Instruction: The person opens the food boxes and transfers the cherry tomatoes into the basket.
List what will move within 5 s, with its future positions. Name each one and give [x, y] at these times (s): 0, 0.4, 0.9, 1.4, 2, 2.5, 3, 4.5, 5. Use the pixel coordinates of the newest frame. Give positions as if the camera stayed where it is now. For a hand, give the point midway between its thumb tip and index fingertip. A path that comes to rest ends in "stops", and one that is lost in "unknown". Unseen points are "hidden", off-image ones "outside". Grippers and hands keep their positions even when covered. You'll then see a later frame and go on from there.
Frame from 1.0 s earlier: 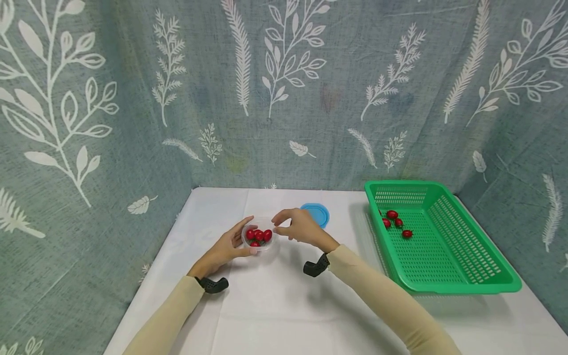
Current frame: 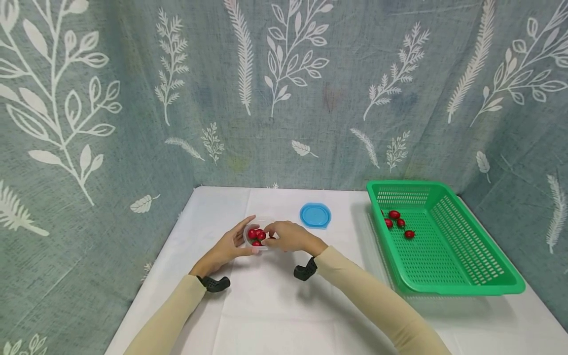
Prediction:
red cherry tomato: hidden hidden hidden hidden [264, 240] [263, 240] [273, 229] [314, 205] [339, 201]
right hand: [253, 239] [255, 244] [252, 244] [253, 244] [253, 243] [254, 242] [261, 232] [302, 207] [326, 205]

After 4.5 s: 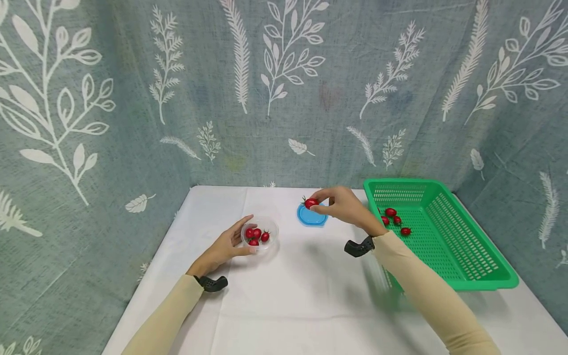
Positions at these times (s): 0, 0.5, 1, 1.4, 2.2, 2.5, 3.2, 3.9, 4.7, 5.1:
red cherry tomato: [311, 203] [338, 199] [367, 203] [390, 201] [413, 209] [418, 213] [409, 207] stops
right hand: [299, 206] [323, 203] [349, 204] [368, 203] [395, 208] [401, 213] [406, 214] [382, 204] [335, 194] [307, 199]

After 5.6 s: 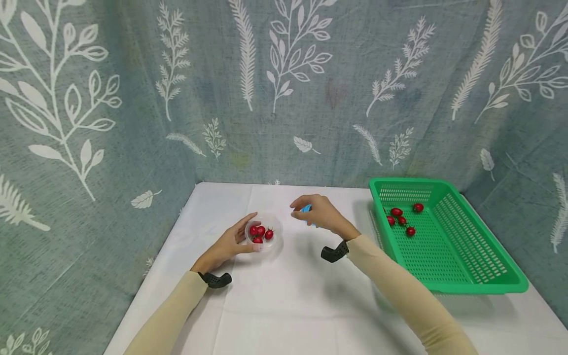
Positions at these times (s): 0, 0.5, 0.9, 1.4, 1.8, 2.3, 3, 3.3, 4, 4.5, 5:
red cherry tomato: [257, 241] [257, 241] [257, 241] hidden hidden hidden [260, 237] [262, 236] [274, 223] [288, 212] [306, 206]
right hand: [280, 211] [260, 229] [252, 238] [245, 240] [245, 240] [244, 241] [250, 239] [252, 239] [262, 225] [277, 214] [294, 208]

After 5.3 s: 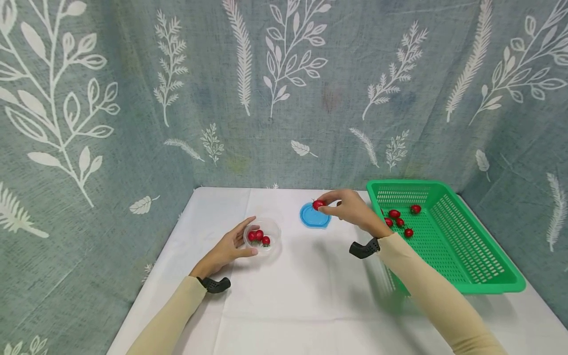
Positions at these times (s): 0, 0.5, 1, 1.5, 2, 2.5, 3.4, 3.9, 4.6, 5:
red cherry tomato: [318, 205] [342, 201] [362, 201] [379, 203] [391, 207] [399, 214] [395, 234] stops
right hand: [306, 206] [330, 203] [351, 202] [367, 204] [378, 207] [385, 215] [385, 216] [369, 207] [332, 202] [301, 205]

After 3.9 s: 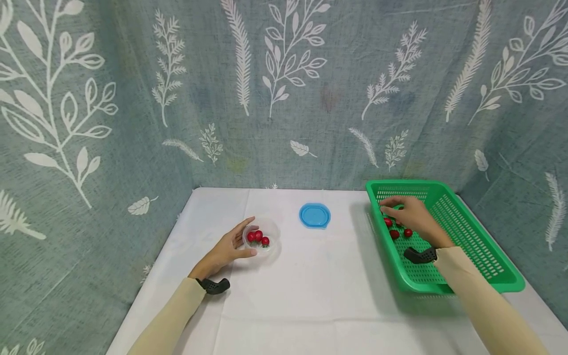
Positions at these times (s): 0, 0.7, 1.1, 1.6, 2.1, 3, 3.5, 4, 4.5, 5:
right hand: [369, 207] [331, 202] [300, 205] [277, 222] [257, 236] [249, 245] [247, 245] [245, 245] [246, 246] [251, 244]

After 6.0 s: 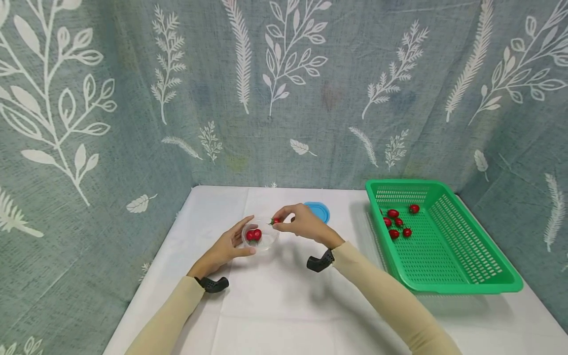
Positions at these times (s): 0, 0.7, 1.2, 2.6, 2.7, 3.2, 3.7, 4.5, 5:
red cherry tomato: [276, 221] [306, 208] [329, 204] [388, 211] [390, 212] [397, 217] [401, 219] [397, 228] [397, 228]
right hand: [262, 224] [290, 211] [315, 206] [372, 212] [374, 213] [381, 217] [387, 221] [389, 218] [373, 208]

